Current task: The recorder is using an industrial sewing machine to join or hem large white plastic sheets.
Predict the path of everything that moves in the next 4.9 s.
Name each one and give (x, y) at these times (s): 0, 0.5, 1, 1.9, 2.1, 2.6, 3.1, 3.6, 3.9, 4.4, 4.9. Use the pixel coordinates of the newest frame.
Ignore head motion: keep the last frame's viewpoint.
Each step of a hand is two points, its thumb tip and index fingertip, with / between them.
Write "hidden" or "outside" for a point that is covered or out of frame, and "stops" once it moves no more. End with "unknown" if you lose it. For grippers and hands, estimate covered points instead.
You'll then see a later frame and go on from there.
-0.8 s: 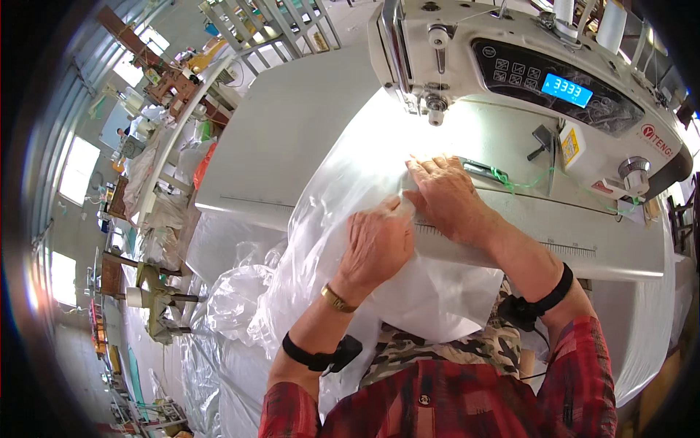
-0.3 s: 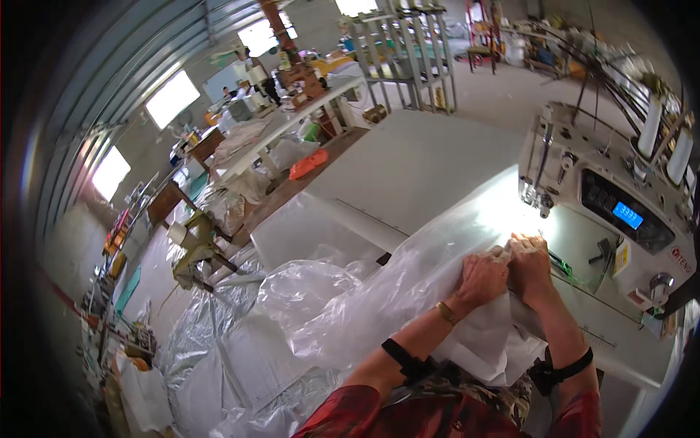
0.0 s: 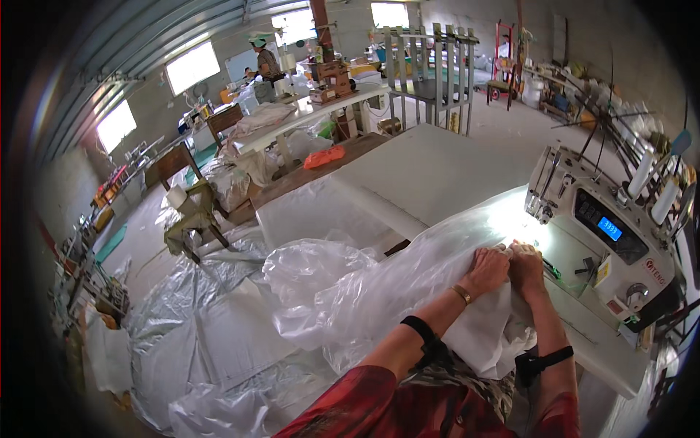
translucent white plastic sheet: (421, 274) (436, 278) stops
left hand: (510, 263)/(506, 261) (409, 264)/(408, 229) (397, 332)/(399, 312) (400, 327)/(406, 313) (403, 333)/(412, 320) (424, 375)/(428, 364) (423, 376)/(427, 365) (427, 379)/(434, 365) (428, 384)/(438, 364) (431, 385)/(442, 364) (435, 381)/(443, 365)
right hand: (515, 261)/(516, 251) (561, 289)/(571, 263) (507, 305)/(522, 276) (520, 312)/(532, 287) (499, 335)/(513, 310) (437, 378)/(436, 362) (432, 386)/(423, 372) (431, 385)/(424, 373) (428, 385)/(424, 375) (432, 382)/(429, 375) (454, 375)/(451, 371)

